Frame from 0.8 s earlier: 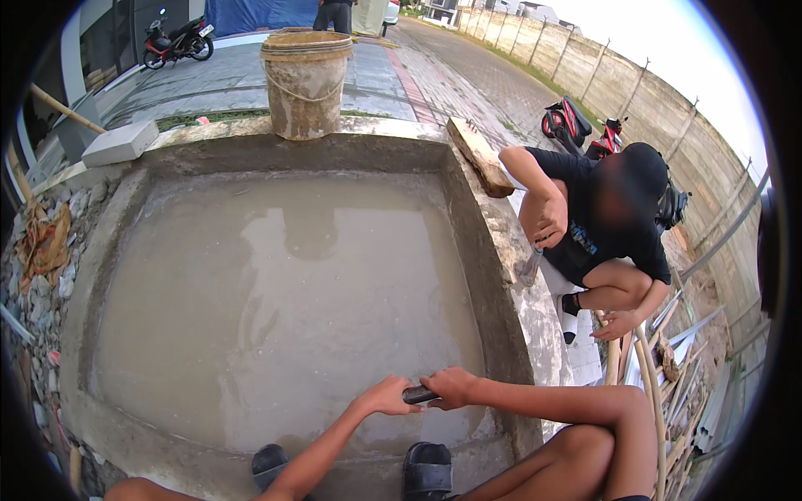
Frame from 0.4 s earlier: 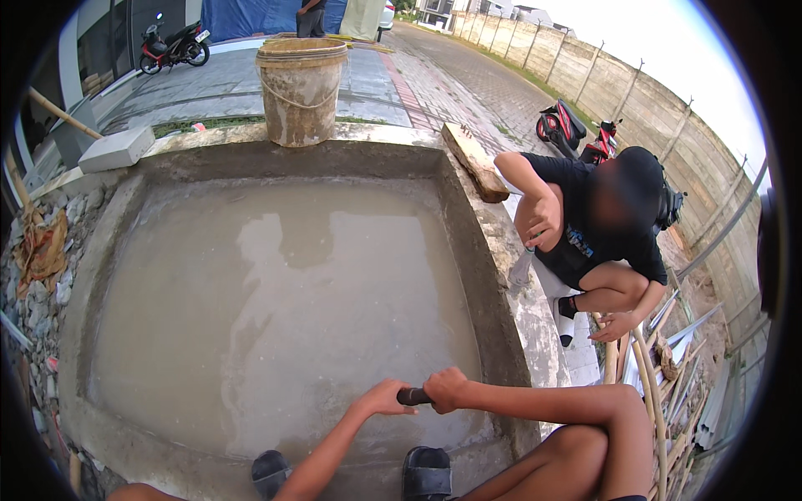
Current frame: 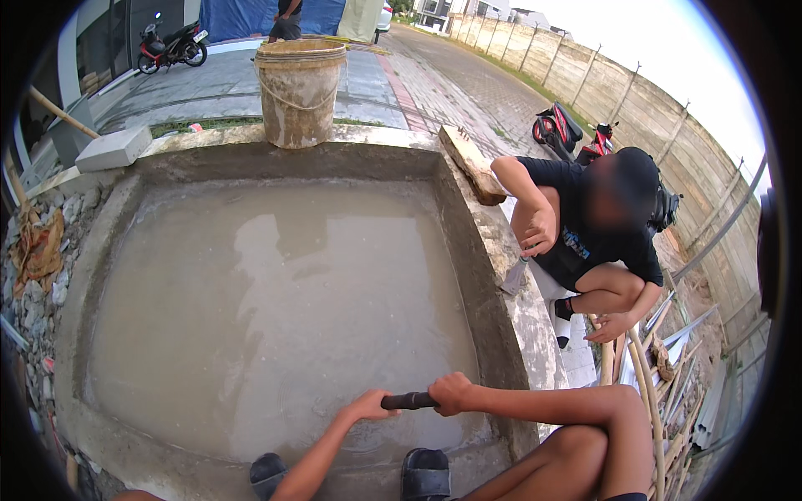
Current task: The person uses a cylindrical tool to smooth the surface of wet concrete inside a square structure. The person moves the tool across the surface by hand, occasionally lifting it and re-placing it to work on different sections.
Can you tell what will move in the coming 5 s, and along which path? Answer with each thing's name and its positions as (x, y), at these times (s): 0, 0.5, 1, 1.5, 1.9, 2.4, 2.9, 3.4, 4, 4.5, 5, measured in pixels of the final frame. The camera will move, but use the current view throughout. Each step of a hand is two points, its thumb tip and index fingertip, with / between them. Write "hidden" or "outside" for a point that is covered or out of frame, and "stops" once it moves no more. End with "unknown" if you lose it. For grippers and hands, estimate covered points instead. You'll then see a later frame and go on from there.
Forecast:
dark cylindrical pipe tool: (415, 401) (426, 404) (417, 408) (414, 408) (416, 404) (432, 409) (429, 410) (432, 414) (432, 413) (432, 409) (362, 376)
left hand: (398, 413)/(393, 405) (404, 410)/(404, 403) (384, 389)/(405, 396) (377, 386)/(402, 396) (366, 382)/(383, 392) (358, 377)/(379, 381) (356, 378)/(375, 381) (364, 377)/(347, 357) (366, 381)/(353, 357) (429, 423)/(428, 406) (375, 387)/(356, 378)
right hand: (442, 407)/(441, 401) (455, 412)/(448, 406) (448, 414)/(442, 410) (447, 414)/(440, 409) (449, 412)/(442, 407) (463, 414)/(461, 408) (460, 417)/(460, 408) (458, 420)/(462, 408) (457, 417)/(458, 407) (453, 414)/(449, 404) (447, 413)/(450, 393)

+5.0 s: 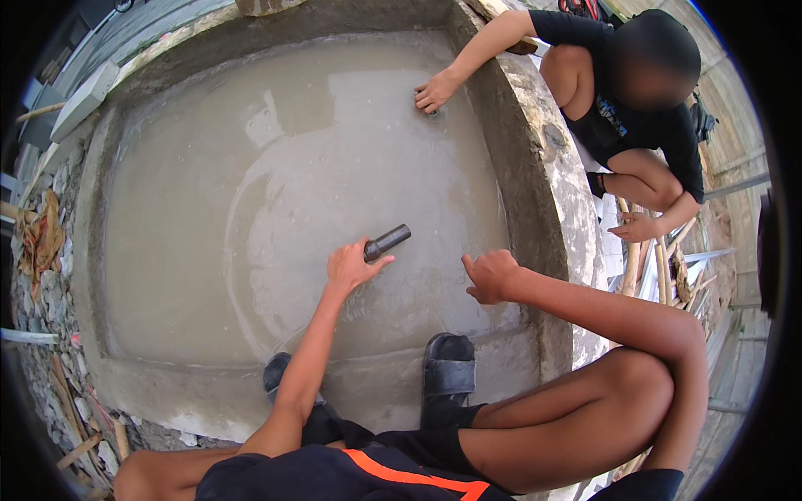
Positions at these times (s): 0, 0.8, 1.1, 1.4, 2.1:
dark cylindrical pipe tool: (378, 245) (415, 275) (391, 260) (363, 242) (405, 268)
left hand: (394, 259)/(372, 249) (417, 287)/(413, 267) (395, 269)/(387, 252) (368, 252)/(357, 236) (403, 279)/(399, 261)

